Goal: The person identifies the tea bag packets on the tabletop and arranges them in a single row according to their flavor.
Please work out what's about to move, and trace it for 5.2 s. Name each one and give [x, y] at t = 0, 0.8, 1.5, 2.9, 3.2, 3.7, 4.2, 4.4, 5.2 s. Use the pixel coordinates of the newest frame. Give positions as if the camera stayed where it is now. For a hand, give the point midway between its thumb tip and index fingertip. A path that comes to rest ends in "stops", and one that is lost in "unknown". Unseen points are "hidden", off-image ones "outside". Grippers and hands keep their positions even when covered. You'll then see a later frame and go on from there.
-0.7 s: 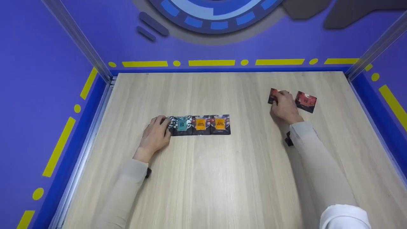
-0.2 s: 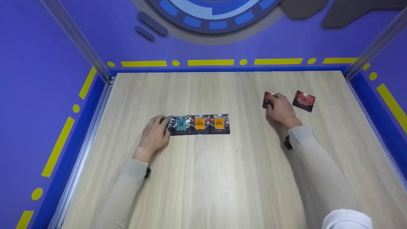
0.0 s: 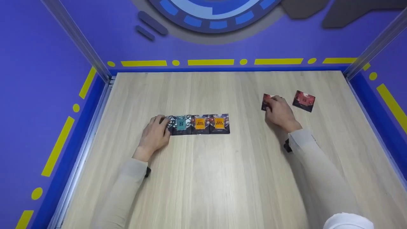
red tea bag packet: [271, 103] [268, 109] [263, 113] [251, 118] [247, 120] [242, 122] stops
right hand: [268, 107] [265, 114] [260, 117] [248, 122] [244, 124] [239, 127] [236, 128] [236, 128] [257, 112]

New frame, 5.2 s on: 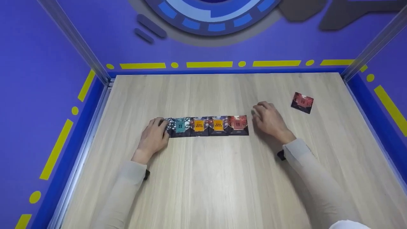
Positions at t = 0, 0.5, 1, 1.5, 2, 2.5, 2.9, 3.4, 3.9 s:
red tea bag packet: [302, 103] [302, 103] [301, 103] [300, 104] [294, 107] [288, 111] [284, 113] [279, 116] [273, 119]
right hand: [256, 113] [285, 103] [299, 103] [297, 106] [291, 108] [285, 113] [280, 116] [275, 118] [269, 122]

